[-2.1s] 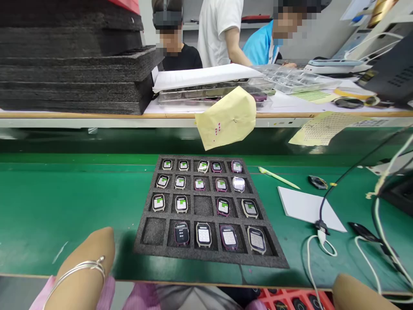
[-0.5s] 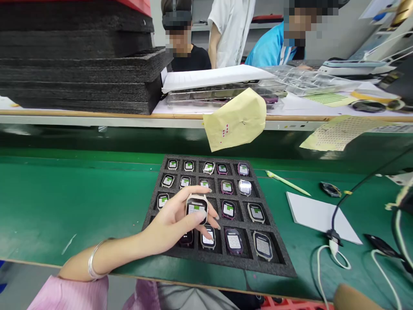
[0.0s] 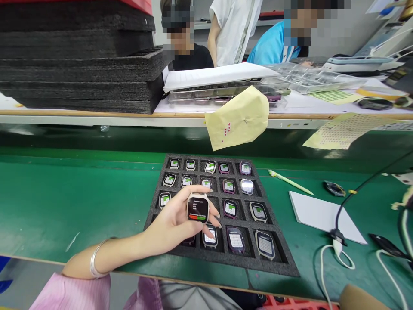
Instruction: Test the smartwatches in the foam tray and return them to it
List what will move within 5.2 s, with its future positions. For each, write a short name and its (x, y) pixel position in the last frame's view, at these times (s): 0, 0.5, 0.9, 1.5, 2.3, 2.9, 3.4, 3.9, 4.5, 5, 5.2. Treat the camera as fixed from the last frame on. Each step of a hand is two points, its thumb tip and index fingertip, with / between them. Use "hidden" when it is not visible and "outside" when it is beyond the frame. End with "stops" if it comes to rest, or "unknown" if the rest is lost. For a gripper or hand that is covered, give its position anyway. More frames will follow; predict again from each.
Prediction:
silver smartwatch: (197, 208) (194, 200) (197, 199) (197, 207) (194, 208) (189, 212) (158, 224) hidden hidden (158, 221) (158, 221)
silver smartwatch: hidden (286, 220) (249, 230) (237, 222) (236, 227) (228, 223) (208, 204) stops
purple smartwatch: (189, 239) (189, 239) (189, 239) (189, 239) (189, 239) (189, 239) (189, 239) (186, 230) (188, 225) (210, 222) (211, 223)
left hand: (207, 224)/(211, 191) (201, 209)/(202, 183) (199, 206)/(199, 182) (204, 219)/(204, 186) (206, 201)/(208, 191) (200, 220)/(201, 191) (163, 232)/(171, 212) (181, 238)/(180, 226) (186, 231)/(189, 219) (206, 232)/(218, 211) (207, 233)/(221, 211)

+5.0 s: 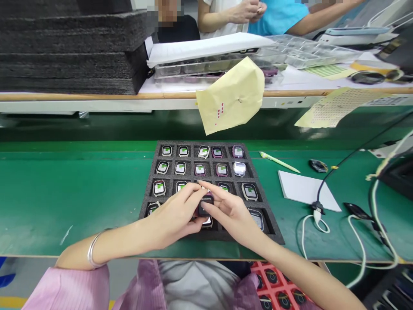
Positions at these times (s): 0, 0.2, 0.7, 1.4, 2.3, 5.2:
purple smartwatch: (205, 205) (206, 206) (204, 209) (186, 183) (189, 186) hidden
silver smartwatch: (207, 221) (207, 221) (205, 219) (203, 217) (221, 197) hidden
left hand: (202, 214)/(213, 193) (203, 215)/(217, 194) (203, 222)/(211, 199) (188, 178)/(195, 180) (196, 187)/(201, 174) unknown
right hand: (203, 203)/(198, 181) (212, 203)/(203, 179) (220, 193)/(203, 178) (207, 227)/(204, 207) (218, 211)/(215, 186) unknown

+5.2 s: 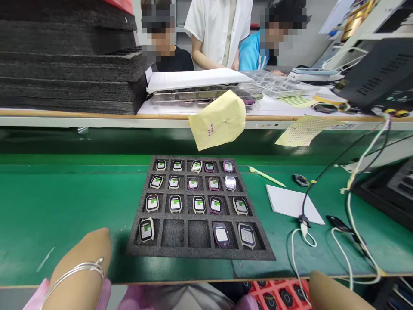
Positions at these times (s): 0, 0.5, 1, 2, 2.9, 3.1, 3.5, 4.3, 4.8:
purple smartwatch: hidden (144, 193) (191, 210) (190, 208) (178, 210) (167, 213) (168, 230) (183, 234) (183, 234)
silver smartwatch: hidden (220, 213) (223, 212) (222, 217) (210, 221) (198, 221) (197, 231) hidden hidden
silver smartwatch: (247, 236) (247, 236) (247, 236) (247, 236) (247, 236) (247, 236) (248, 236) (250, 236) (257, 237)

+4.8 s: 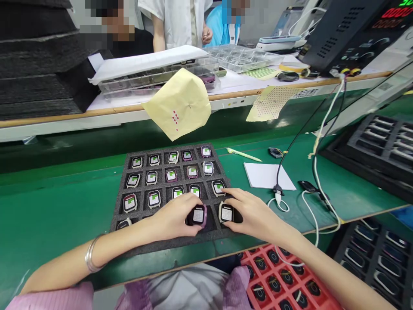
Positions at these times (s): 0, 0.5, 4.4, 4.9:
purple smartwatch: (197, 215) (175, 198) (104, 208) (167, 207)
silver smartwatch: (226, 214) (204, 196) (177, 202) (187, 198)
left hand: (198, 225)/(205, 208) (185, 215)/(180, 190) (133, 198)/(140, 180) (182, 221)/(178, 186)
right hand: (228, 218)/(224, 207) (214, 205)/(204, 185) (193, 207)/(188, 179) (199, 195)/(194, 181)

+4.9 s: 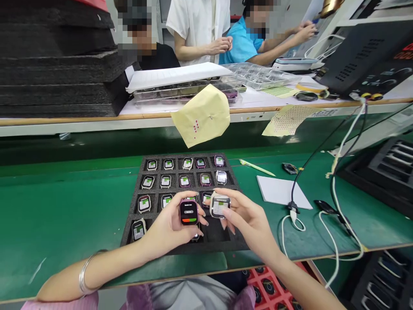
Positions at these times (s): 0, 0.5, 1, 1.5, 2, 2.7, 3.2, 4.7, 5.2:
silver smartwatch: (139, 230) (139, 230) (139, 230) (139, 230) (139, 230) (139, 230) (139, 230) (21, 268) outside
silver smartwatch: (192, 200) (192, 200) hidden hidden hidden hidden hidden (119, 211) outside
purple smartwatch: hidden hidden hidden hidden hidden hidden hidden (72, 253) outside
silver smartwatch: (194, 235) (194, 235) (194, 235) (194, 235) (194, 235) (194, 235) (194, 235) (119, 236) outside
purple smartwatch: (188, 213) (186, 210) (184, 210) (182, 213) (180, 214) (186, 214) (191, 215) (141, 235) outside
silver smartwatch: (219, 206) (218, 205) (214, 207) (216, 214) (215, 216) (224, 219) (225, 221) (174, 227) outside
black foam watch tray: (187, 200) (187, 200) (187, 200) (187, 200) (187, 200) (187, 200) (187, 200) (123, 207) outside
left hand: (204, 229)/(199, 194) (198, 220)/(199, 190) (196, 215)/(198, 184) (198, 222)/(196, 186) (194, 217)/(195, 188) (197, 227)/(197, 190) (203, 231)/(196, 191) (134, 244)/(135, 237) (57, 267)/(73, 256)
right hand: (221, 205)/(214, 190) (219, 202)/(213, 191) (219, 215)/(213, 190) (224, 209)/(215, 198) (221, 224)/(214, 197) (220, 215)/(216, 204) (223, 234)/(217, 201) (182, 193)/(181, 182) (37, 269)/(24, 259)

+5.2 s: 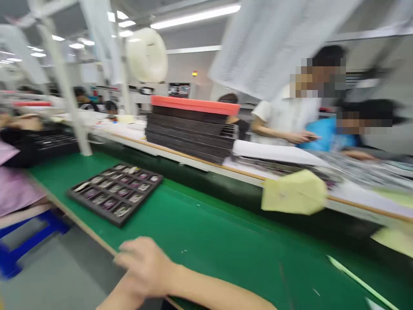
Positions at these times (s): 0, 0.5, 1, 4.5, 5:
black foam watch tray: hidden hidden hidden outside (303, 309)
white charging cable: outside outside outside (375, 261) outside
left hand: (149, 258)/(154, 257) outside unknown

